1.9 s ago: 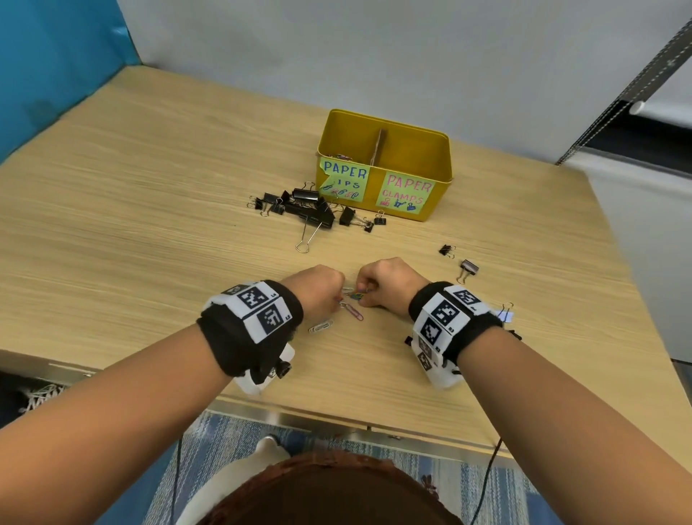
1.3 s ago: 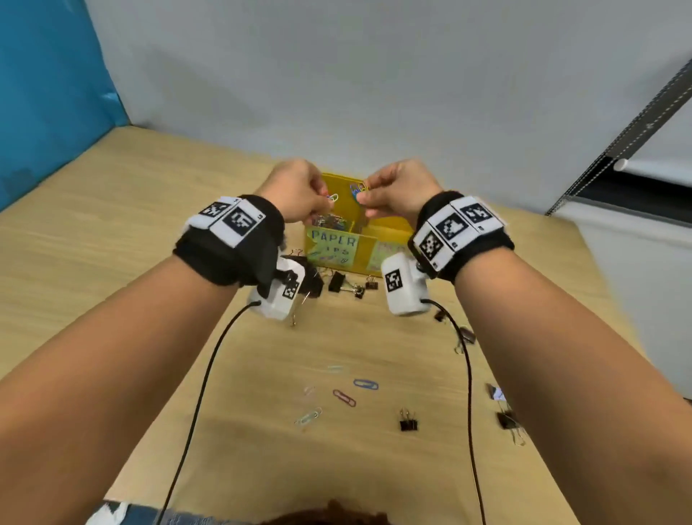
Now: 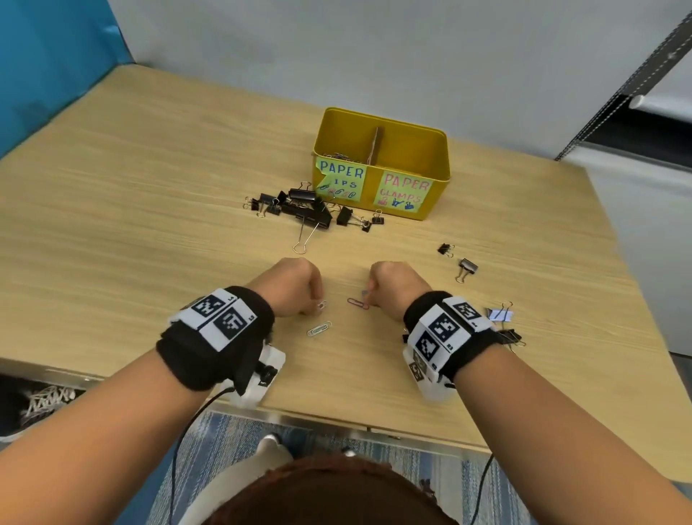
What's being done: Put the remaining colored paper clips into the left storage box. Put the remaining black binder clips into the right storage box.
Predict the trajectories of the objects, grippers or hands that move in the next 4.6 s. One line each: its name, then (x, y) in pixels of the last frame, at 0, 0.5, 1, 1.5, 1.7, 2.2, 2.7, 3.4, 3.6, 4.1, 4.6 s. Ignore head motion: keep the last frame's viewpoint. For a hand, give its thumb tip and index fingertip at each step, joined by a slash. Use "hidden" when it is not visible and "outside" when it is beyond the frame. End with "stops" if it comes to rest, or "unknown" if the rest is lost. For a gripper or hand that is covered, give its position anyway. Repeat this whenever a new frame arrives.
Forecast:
blue paper clip: (359, 304) (351, 306) (353, 304) (353, 303) (357, 250) hidden hidden hidden hidden hidden hidden
pale green paper clip: (318, 329) (318, 329) (325, 329) (326, 329) (328, 283) hidden hidden hidden hidden hidden hidden
pink paper clip: (321, 306) (323, 306) (325, 327) (326, 328) (329, 282) (344, 123) hidden hidden hidden hidden hidden
large black binder clip: (314, 217) (314, 217) (314, 217) (314, 217) (314, 217) (314, 217) (314, 217) (324, 228) (334, 215) (395, 164) hidden
bunch of small black binder clips: (265, 203) (265, 203) (265, 203) (265, 203) (265, 203) (265, 203) (265, 203) (279, 220) (279, 212) (407, 144) hidden
left hand: (318, 311)/(321, 302) (317, 302)/(321, 303) (319, 330)/(323, 320) (327, 326)/(326, 325) (330, 288)/(329, 284) (344, 122)/(339, 122) (258, 190)/(278, 157) (285, 229)/(291, 220) (286, 221)/(289, 213) (413, 137)/(413, 129) (270, 237)/(263, 204)
right hand: (365, 294)/(370, 286) (351, 304)/(357, 298) (352, 305)/(354, 299) (354, 302)/(352, 298) (357, 255)/(357, 257) (354, 111)/(351, 115) (318, 193)/(312, 181) (318, 248)/(308, 222) (323, 228)/(313, 208) (431, 142)/(431, 123) (302, 219)/(282, 187)

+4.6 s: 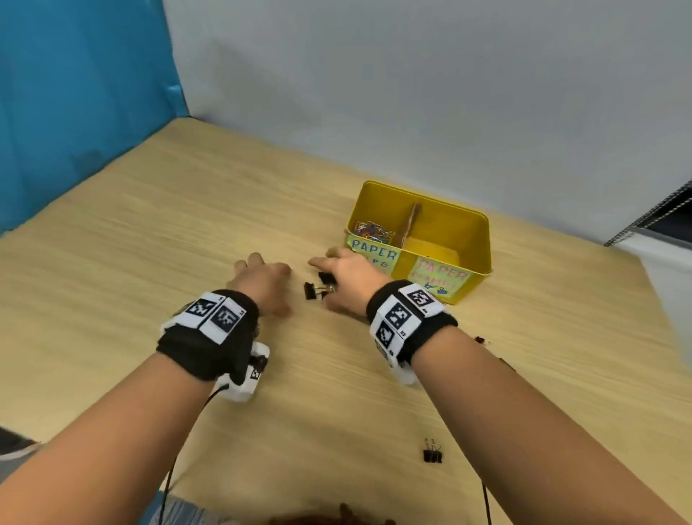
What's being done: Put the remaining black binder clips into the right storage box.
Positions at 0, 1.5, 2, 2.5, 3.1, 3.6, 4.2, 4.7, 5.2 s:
medium black binder clip: (386, 318) (386, 318) (401, 340) (399, 332) (382, 313) (420, 254) hidden hidden hidden
small black binder clip: (400, 329) (400, 329) (400, 329) (427, 348) (411, 338) (487, 239) hidden hidden hidden
small black binder clip: (406, 301) (406, 301) (416, 317) hidden hidden hidden hidden hidden hidden
dark gray binder clip: (504, 366) (504, 366) (504, 366) (504, 366) (504, 366) (504, 366) (504, 366) (482, 371) (487, 367)
left hand: (290, 309)/(288, 271) (415, 309)/(425, 289) (391, 361)/(410, 315) (390, 336)/(399, 324) (372, 320)/(382, 303) (407, 264)/(418, 235) (486, 286)/(488, 243) (439, 419)/(440, 431) (482, 235)/(489, 220)
right hand: (326, 296)/(310, 258) (437, 279)/(429, 274) (414, 324)/(407, 315) (408, 355)/(414, 335) (395, 337)/(403, 324) (468, 239)/(469, 227) (519, 308)/(520, 295) (488, 367)/(474, 345) (492, 357)/(483, 357)

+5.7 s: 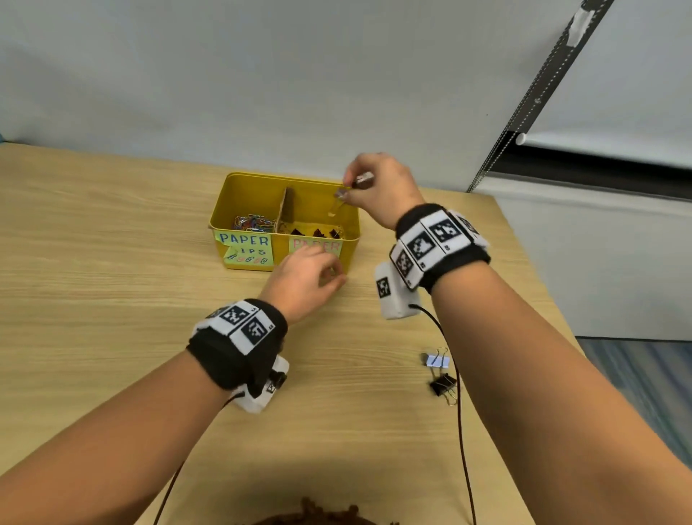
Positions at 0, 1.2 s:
pale blue binder clip: (437, 360) (333, 257)
medium black binder clip: (442, 384) (360, 206)
left hand: (348, 275)/(343, 272) (325, 250)/(325, 254)
right hand: (346, 192)/(344, 184) (349, 214)/(358, 192)

